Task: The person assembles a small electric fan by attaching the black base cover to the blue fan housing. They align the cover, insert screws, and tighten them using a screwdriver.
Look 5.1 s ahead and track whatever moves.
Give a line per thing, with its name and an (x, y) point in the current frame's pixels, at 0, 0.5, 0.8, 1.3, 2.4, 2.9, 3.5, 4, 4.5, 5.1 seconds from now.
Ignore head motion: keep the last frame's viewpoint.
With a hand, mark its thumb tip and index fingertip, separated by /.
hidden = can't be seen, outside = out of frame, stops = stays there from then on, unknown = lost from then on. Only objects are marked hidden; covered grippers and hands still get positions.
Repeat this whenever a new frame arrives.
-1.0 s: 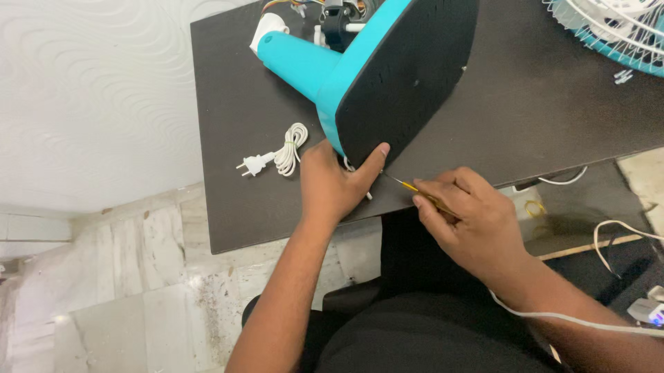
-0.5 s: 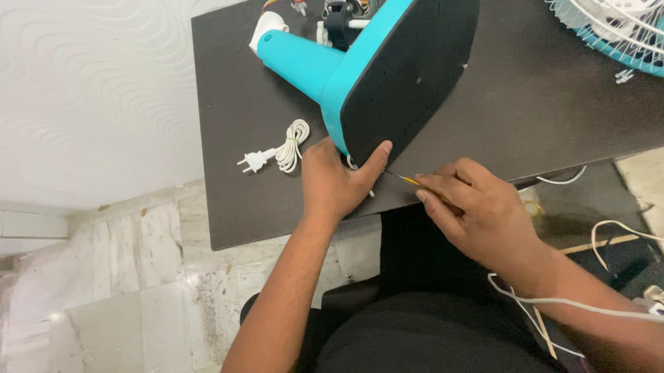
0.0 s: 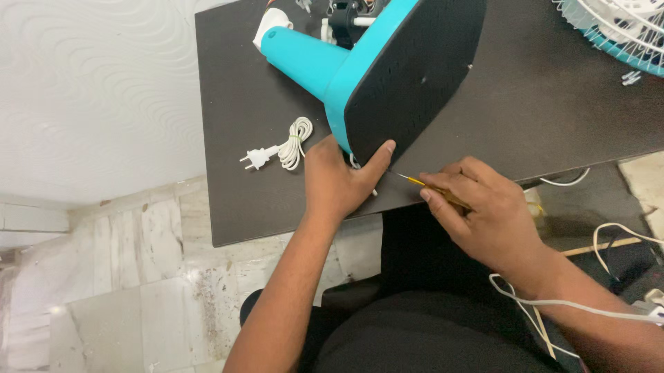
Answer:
yellow-handled screwdriver: (427, 186) (418, 185) (427, 179) (409, 177) (418, 174) (403, 176) (421, 176) (421, 172) (413, 176) (419, 176)
right hand: (424, 195)/(424, 178) (417, 189)/(415, 178) (423, 188)/(422, 168) (407, 191)/(405, 187) (428, 198)/(408, 167) (411, 175)/(401, 177) (437, 194)/(401, 167) (426, 180)/(425, 163) (420, 176)/(416, 185) (441, 196)/(418, 172)

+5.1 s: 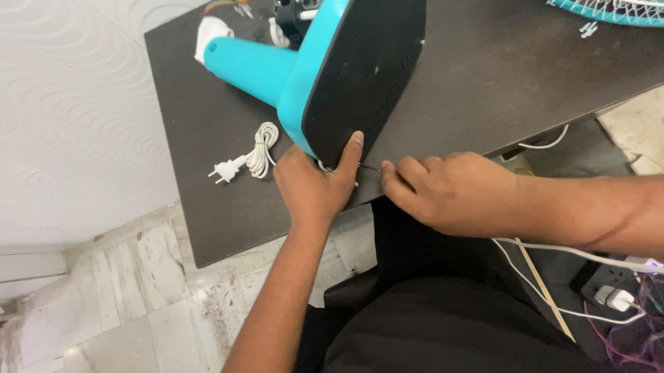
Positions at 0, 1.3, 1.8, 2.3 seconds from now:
yellow-handled screwdriver: (392, 171) (386, 170) (381, 168) (381, 162)
left hand: (361, 136)/(343, 147) (355, 133)/(337, 138) (358, 134)/(340, 141) (356, 128)/(334, 132)
right hand: (417, 188)/(390, 168) (396, 176)/(389, 171) (402, 193)/(384, 174) (384, 168)/(386, 169)

